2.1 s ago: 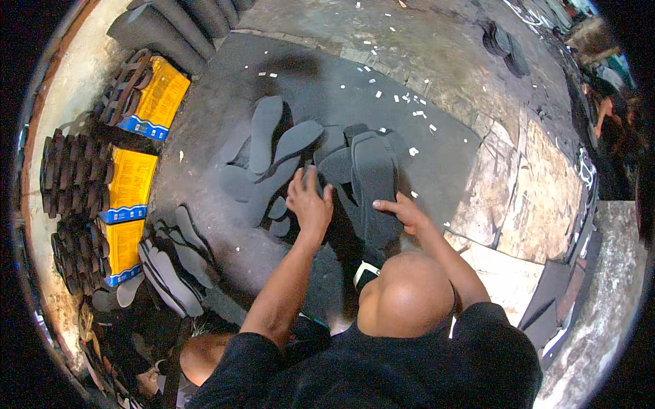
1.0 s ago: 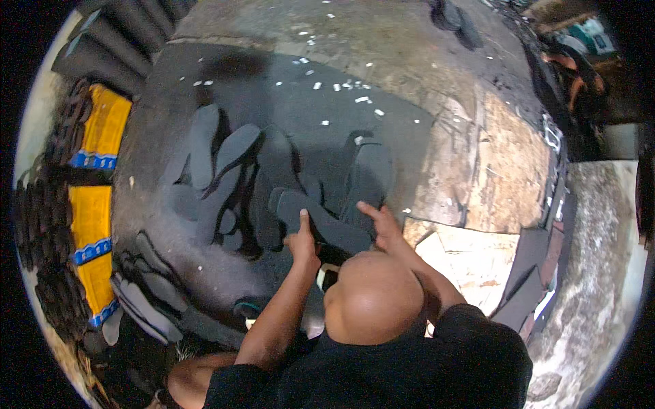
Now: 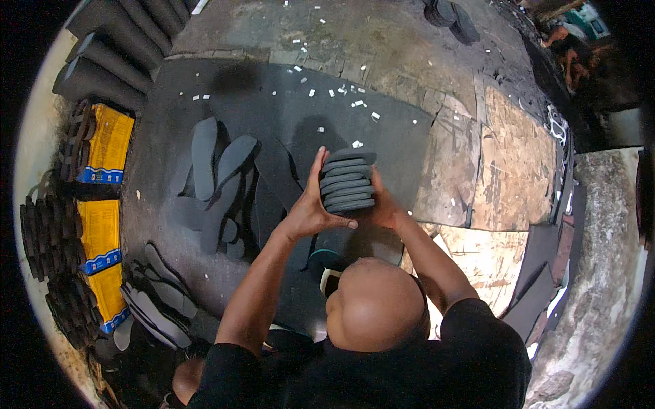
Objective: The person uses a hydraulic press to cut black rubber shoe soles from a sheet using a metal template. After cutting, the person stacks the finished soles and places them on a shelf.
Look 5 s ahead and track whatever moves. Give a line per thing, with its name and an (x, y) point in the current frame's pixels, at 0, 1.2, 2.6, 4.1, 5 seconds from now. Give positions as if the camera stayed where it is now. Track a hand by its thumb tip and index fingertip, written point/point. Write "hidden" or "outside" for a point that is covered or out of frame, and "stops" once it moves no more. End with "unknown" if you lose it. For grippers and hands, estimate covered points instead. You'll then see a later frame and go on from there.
stack of dark grey rubber soles: (347, 181) (339, 121) stops
small bunch of dark grey soles: (274, 184) (278, 193) (291, 163) (291, 160) (334, 107)
left hand: (354, 228)/(318, 147) (287, 213)/(255, 196) (220, 174)/(187, 167) (234, 221)/(207, 206) (213, 221)/(196, 237)
right hand: (346, 217)/(360, 166) (324, 201)/(338, 199) (302, 191)/(319, 170) (294, 188)/(311, 160) (339, 123)/(352, 120)

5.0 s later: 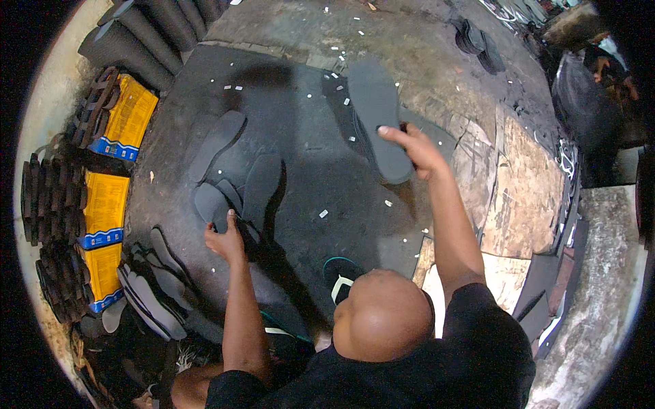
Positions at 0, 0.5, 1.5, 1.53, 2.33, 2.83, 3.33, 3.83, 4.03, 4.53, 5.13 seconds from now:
stack of dark grey rubber soles: (379, 132) (379, 132) (379, 132) (379, 132) (379, 132) (379, 132) (393, 125) (405, 119) (375, 121) (252, 190) (225, 185)
bunch of dark grey soles: (237, 199) (267, 202) (292, 195) (291, 196) (288, 194) (303, 160) (369, 102) hidden hidden hidden hidden
single dark grey rubber sole: (217, 145) (217, 145) (217, 145) (217, 145) (217, 145) (225, 139) (299, 109) hidden hidden hidden hidden
left hand: (230, 211)/(208, 225) (268, 209)/(237, 210) (281, 201)/(273, 207) (285, 200)/(276, 207) (306, 222)/(260, 170) (217, 164)/(202, 153) (316, 152)/(305, 142) (389, 141)/(372, 145) (355, 145)/(331, 148) (244, 217)/(219, 221) (230, 221)/(189, 211)
right hand: (381, 134)/(388, 134) (291, 194)/(314, 189) (293, 209)/(311, 181) (291, 213)/(310, 183) (291, 212)/(288, 181) (301, 183)/(320, 156) (364, 126)/(384, 116) (444, 110)/(435, 114) (417, 120)/(413, 121) (294, 167)/(295, 169) (268, 193)/(271, 140)

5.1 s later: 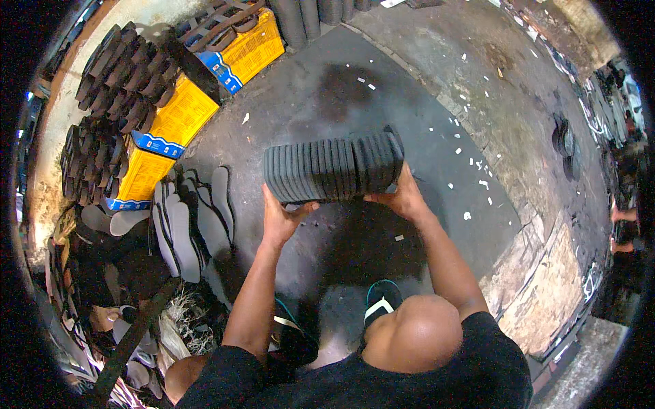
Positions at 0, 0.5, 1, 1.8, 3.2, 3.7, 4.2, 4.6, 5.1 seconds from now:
stack of dark grey rubber soles: (333, 169) (334, 170) (340, 186) (339, 186) (339, 172) (348, 162) (353, 126) (362, 117) (337, 90)
left hand: (316, 203)/(279, 173) (312, 194)/(283, 182) (316, 198)/(286, 195) (314, 199)/(283, 194) (315, 183)/(285, 177) (318, 171)/(299, 167) (333, 135)/(306, 127) (324, 128)/(313, 134) (289, 153)/(277, 145)
right hand: (365, 195)/(389, 150) (366, 189)/(394, 160) (394, 179)/(401, 174) (385, 183)/(396, 168) (363, 171)/(393, 153) (374, 161)/(398, 149) (382, 127)/(404, 114) (391, 115)/(396, 102) (322, 84)/(334, 78)

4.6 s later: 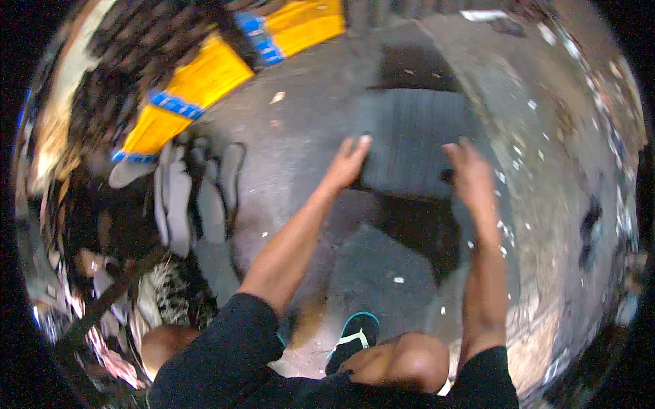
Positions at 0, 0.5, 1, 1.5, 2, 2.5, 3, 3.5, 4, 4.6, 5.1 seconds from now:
stack of dark grey rubber soles: (411, 141) (393, 106) (372, 117) (357, 119) stops
stack of light grey rubber soles: (174, 199) (174, 199) (175, 186) (217, 186) (282, 208) (278, 195) (275, 204) (259, 188) (253, 194) (278, 180) (318, 165)
left hand: (367, 141)/(352, 138) (319, 154)/(310, 137) (200, 202)/(169, 182) (229, 210)/(236, 197) (274, 229)/(264, 199) (261, 201)/(263, 203) (278, 201)/(259, 200) (262, 193)/(265, 191) (266, 227)/(240, 157) (276, 214)/(262, 162) (199, 175)/(170, 158)
right hand: (444, 157)/(454, 142) (381, 96)/(397, 92) (405, 108)/(429, 78) (236, 166)/(238, 159) (307, 201)/(342, 191) (290, 197)/(319, 167) (307, 194)/(332, 186) (271, 211)/(299, 182) (264, 227)/(293, 165) (282, 214)/(288, 188) (318, 184)/(351, 178)

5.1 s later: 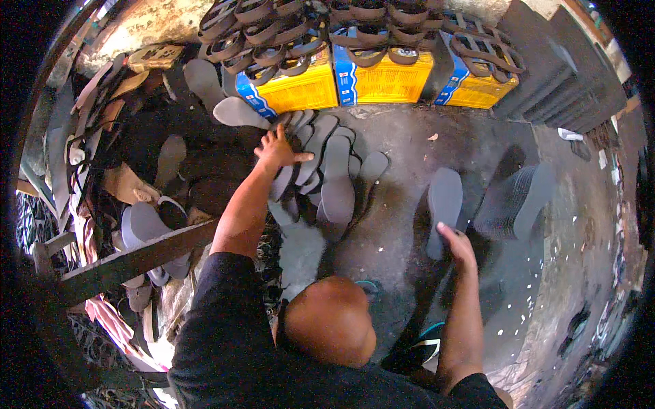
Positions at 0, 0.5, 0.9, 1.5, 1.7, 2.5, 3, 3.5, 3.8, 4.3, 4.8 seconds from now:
small bunch of light grey soles: (294, 148) (309, 139) (374, 183) (390, 224) (381, 217) (457, 204) hidden hidden hidden hidden hidden
bunch of grey rubber soles: (337, 179) (337, 179) (337, 179) (337, 179) (337, 179) (380, 187) (346, 214) (375, 209) (381, 209) (374, 220) (349, 230)
left hand: (311, 161)/(278, 125) (327, 162)/(300, 123) (358, 186)/(383, 172) (389, 263)/(384, 189) (365, 231)/(364, 188) (368, 230)/(349, 188) (295, 162)/(283, 153) (292, 154)/(258, 159) (343, 169)/(316, 148) (341, 158)/(326, 147) (316, 217)/(313, 176)
right hand: (438, 225)/(450, 227) (441, 233)/(465, 220) (438, 193)/(424, 187) (377, 247)/(401, 216) (378, 240)/(402, 219) (449, 212)/(471, 206) (357, 238)/(372, 220) (372, 237)/(392, 229) (372, 238)/(394, 231) (361, 248)/(383, 241) (364, 260)/(375, 238)

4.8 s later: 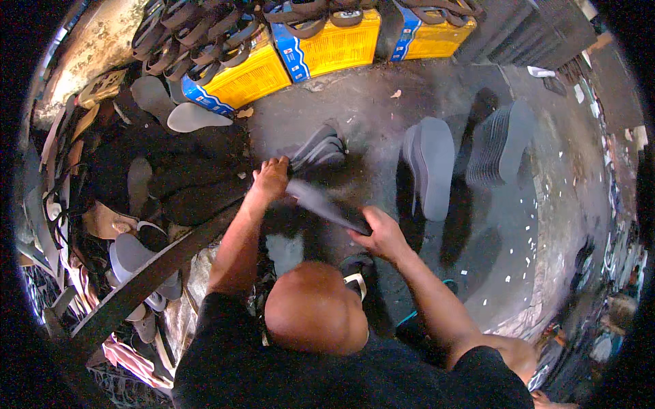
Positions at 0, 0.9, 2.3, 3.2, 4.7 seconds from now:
stack of light grey rubber soles: (429, 168) (429, 168) hidden (361, 164) (358, 170)
bunch of grey rubber soles: (327, 207) (326, 201) (439, 156) hidden hidden
left hand: (295, 201)/(284, 161) (313, 186)/(295, 164) (352, 123)/(348, 99) (335, 171)/(310, 153) (336, 186)/(304, 167)
right hand: (351, 234)/(357, 209) (340, 227)/(334, 183) (419, 168)/(435, 157) (383, 175)/(401, 173) (384, 180)/(405, 171)

